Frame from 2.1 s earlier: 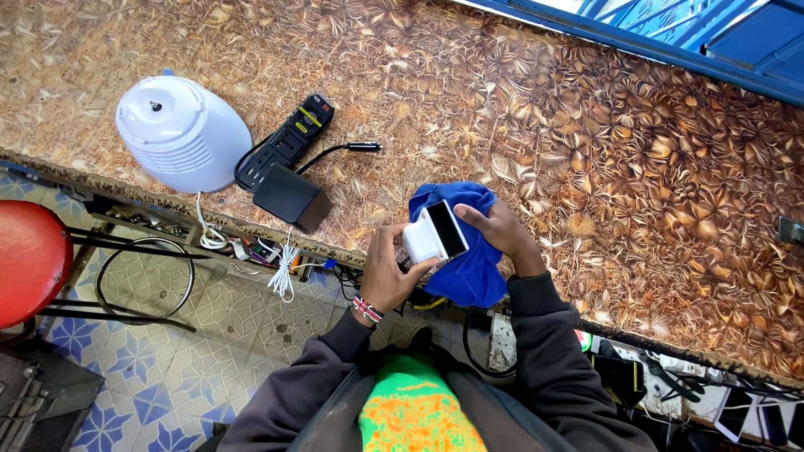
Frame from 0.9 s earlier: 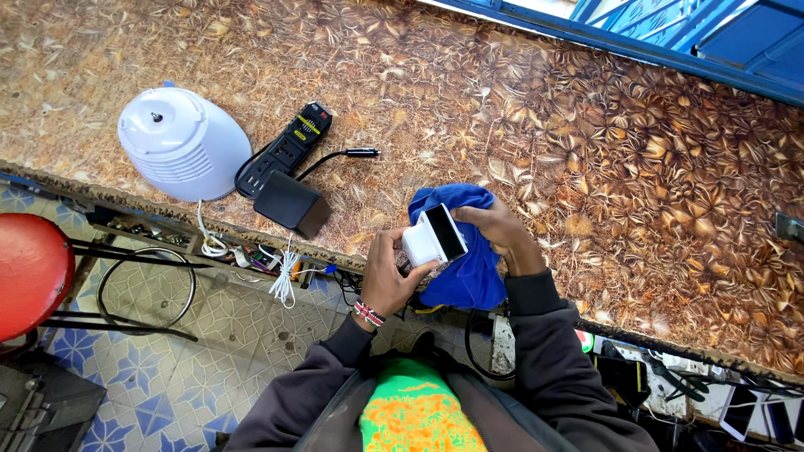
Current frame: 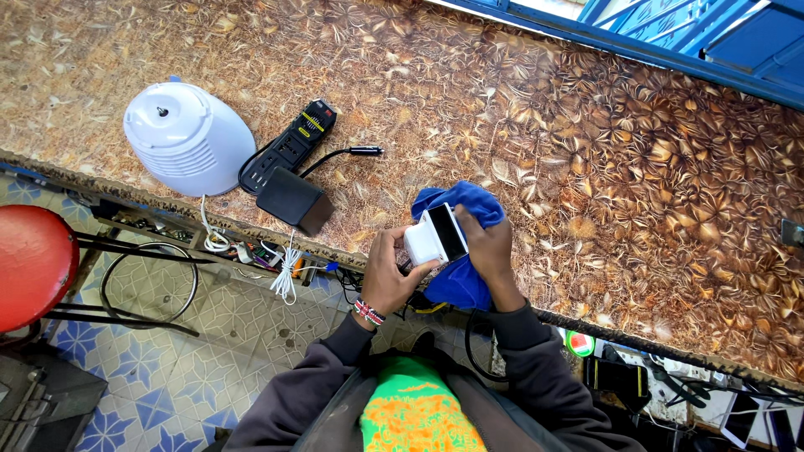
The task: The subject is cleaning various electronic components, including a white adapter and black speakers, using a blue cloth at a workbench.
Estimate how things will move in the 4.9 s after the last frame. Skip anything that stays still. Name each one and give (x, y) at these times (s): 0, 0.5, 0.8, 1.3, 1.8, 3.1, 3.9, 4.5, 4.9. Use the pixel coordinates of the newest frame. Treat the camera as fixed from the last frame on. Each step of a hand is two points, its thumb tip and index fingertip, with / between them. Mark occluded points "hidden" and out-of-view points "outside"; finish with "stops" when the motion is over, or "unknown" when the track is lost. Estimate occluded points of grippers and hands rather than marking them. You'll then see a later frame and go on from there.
white and black adapter: (436, 237) (436, 236) (442, 235) (414, 255) (413, 258) hidden (428, 225) (395, 231) (398, 236)
blue cloth: (462, 261) (462, 271) (487, 266) (434, 232) (433, 236) (440, 244) (455, 249) (448, 246) (448, 245)
left hand: (436, 265)/(406, 233) (435, 265)/(404, 232) (435, 265)/(405, 232) (425, 266)/(405, 240) (419, 270)/(404, 247) (420, 276)/(404, 266) (415, 223)/(410, 208) (411, 241)/(385, 224) (407, 245)/(378, 227)
right hand: (456, 209)/(454, 207) (462, 223)/(472, 259) (482, 223)/(491, 241) (415, 243)/(432, 200) (419, 252)/(422, 219) (436, 281)/(438, 267) (450, 267)/(470, 244) (432, 266)/(437, 228) (431, 246)/(446, 216)

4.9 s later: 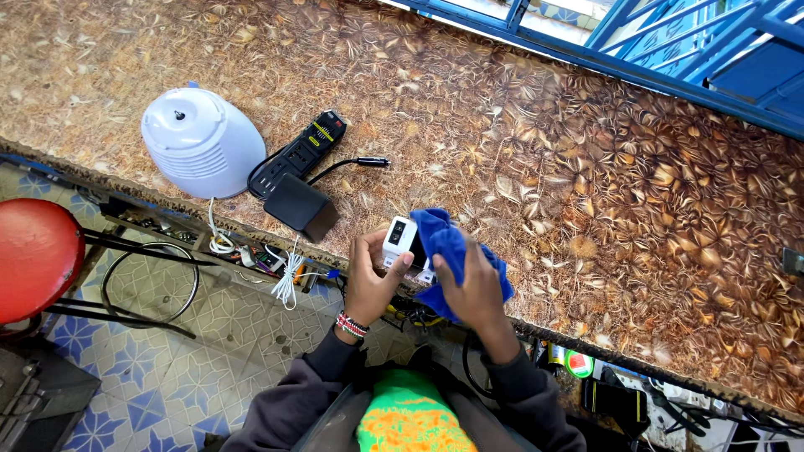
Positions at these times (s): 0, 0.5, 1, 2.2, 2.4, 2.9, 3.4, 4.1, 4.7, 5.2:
blue cloth: (454, 257) (466, 276) (464, 275) (450, 256) (446, 263) (444, 265) (445, 268) (453, 270) (449, 269) (451, 278)
right hand: (436, 257)/(453, 229) (446, 232)/(460, 256) (448, 229)/(459, 252) (421, 298)/(438, 267) (427, 277)/(443, 253) (432, 278)/(445, 244) (431, 279)/(443, 233) (445, 229)/(446, 240) (427, 283)/(455, 230) (427, 281)/(454, 234)

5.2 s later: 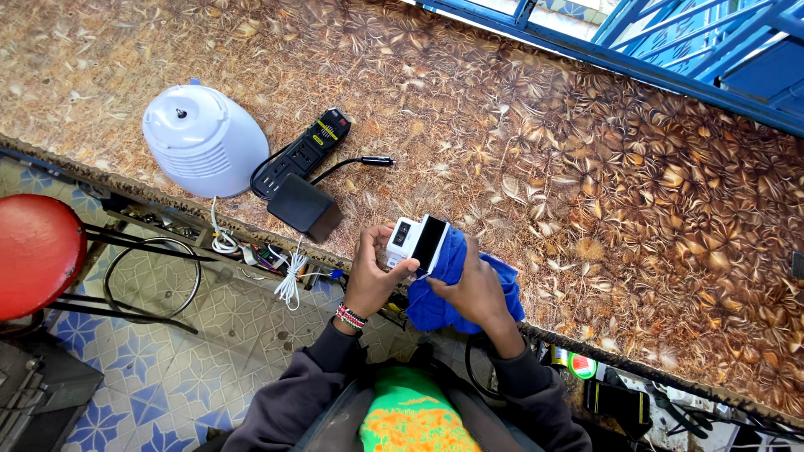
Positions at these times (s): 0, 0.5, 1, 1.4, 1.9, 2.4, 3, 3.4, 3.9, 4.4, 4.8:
white and black adapter: (420, 245) (423, 248) (401, 238) (407, 237) (421, 246) hidden hidden hidden hidden hidden hidden
blue cloth: (455, 279) (484, 280) (436, 255) (435, 264) (493, 246) (393, 244) (390, 251) stops
left hand: (422, 263)/(390, 235) (423, 264)/(391, 235) (411, 260)/(390, 234) (414, 257)/(389, 233) (419, 264)/(388, 235) (387, 255)/(397, 271) (392, 269)/(394, 272) (391, 272)/(393, 271) (382, 262)/(396, 272) (394, 261)/(402, 270) (385, 264)/(396, 269)
right hand: (431, 282)/(458, 234) (480, 245)/(474, 224) (428, 287)/(429, 236) (435, 282)/(426, 263) (499, 241)/(506, 224) (392, 274)/(409, 213) (390, 271)/(400, 253) (389, 272)/(393, 251) (395, 268)/(398, 235) (386, 268)/(386, 239) (394, 270)/(381, 239)

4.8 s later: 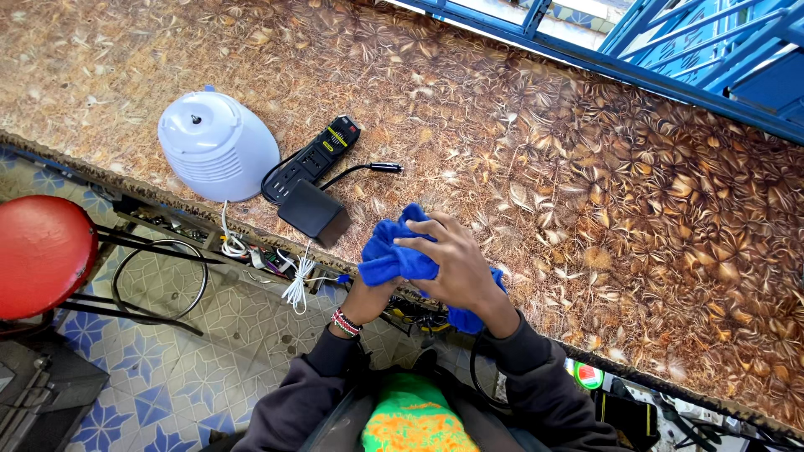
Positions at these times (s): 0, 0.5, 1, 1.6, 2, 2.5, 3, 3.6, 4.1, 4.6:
white and black adapter: hidden hidden hidden (414, 250) (434, 257) (413, 259) (434, 258) (436, 260) (437, 262) (415, 259)
blue cloth: (402, 254) (404, 251) (402, 252) (445, 260) (491, 260) (454, 268) (516, 276) (439, 261) (541, 275) (448, 267)
left hand: (398, 269)/(409, 275) (394, 264)/(408, 274) (396, 267)/(404, 278) (427, 276)/(399, 229) (434, 287)/(409, 233) (444, 294)/(410, 231) (443, 292)/(409, 227) (437, 295)/(406, 239) (450, 295)/(405, 235) (441, 295)/(410, 233)
right hand: (408, 276)/(395, 245) (405, 274)/(407, 223) (407, 280)/(393, 242) (413, 217)/(423, 230) (485, 227)/(504, 232) (438, 292)/(456, 234) (533, 253)/(532, 255) (434, 288)/(470, 242) (590, 268)/(578, 257) (436, 294)/(445, 244)

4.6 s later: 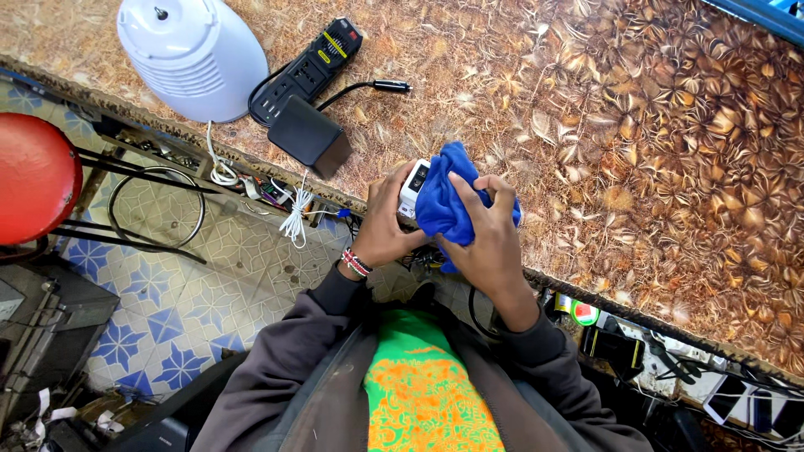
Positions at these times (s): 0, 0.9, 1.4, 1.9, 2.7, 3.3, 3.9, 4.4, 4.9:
white and black adapter: (416, 191) (412, 200) (411, 205) (422, 196) (385, 160) (403, 168) (398, 168) (378, 167) (381, 176)
blue cloth: (452, 201) (451, 212) (446, 208) (494, 232) (425, 190) (452, 202) (447, 200) (416, 192) (422, 191)
left hand: (442, 231)/(412, 162) (444, 236)/(446, 150) (446, 230)/(439, 152) (437, 234)/(408, 134) (395, 181)/(379, 137) (402, 175)/(383, 139) (391, 174)/(379, 139) (397, 181)/(380, 137) (395, 188)/(375, 137)
right hand: (437, 230)/(450, 175) (438, 229)/(467, 173) (431, 229)/(464, 186) (532, 180)/(518, 186) (400, 207)/(443, 138) (461, 149)/(451, 156) (445, 175)/(441, 170) (386, 184)/(389, 126) (397, 151)/(387, 135)

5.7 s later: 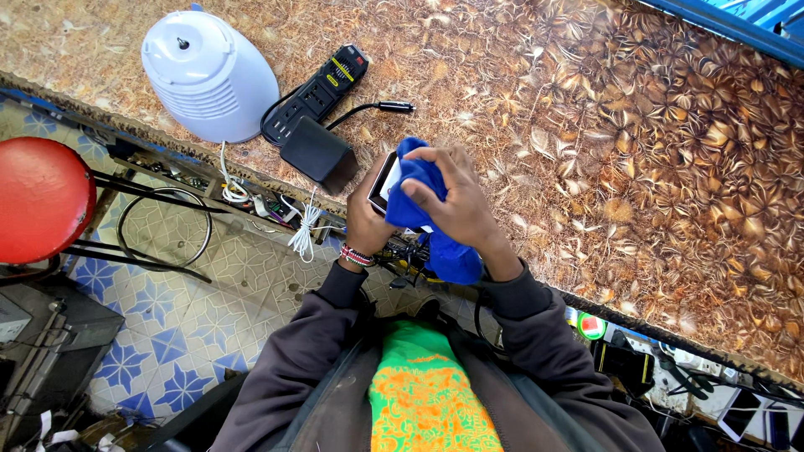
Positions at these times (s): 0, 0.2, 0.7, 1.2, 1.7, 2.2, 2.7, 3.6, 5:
white and black adapter: (387, 183) (387, 182) (386, 182) (387, 181) (387, 183) (410, 188) (409, 185) (425, 202) (410, 186)
blue cloth: (427, 207) (427, 207) (427, 206) (428, 208) (428, 209) (490, 209) (508, 217) (477, 254) (467, 238)
left hand: (410, 206)/(384, 153) (410, 207)/(386, 153) (411, 202)/(386, 153) (414, 210)/(385, 156) (412, 208)/(385, 157) (412, 204)/(385, 154) (409, 197)/(383, 154) (432, 227)/(402, 162) (409, 193)/(391, 151)
right hand: (406, 186)/(408, 157) (400, 188)/(412, 147) (401, 187)/(422, 157) (413, 181)/(425, 161) (411, 188)/(424, 165) (521, 160)/(515, 156) (556, 176)/(544, 176) (473, 206)/(466, 189) (470, 193)/(456, 170)

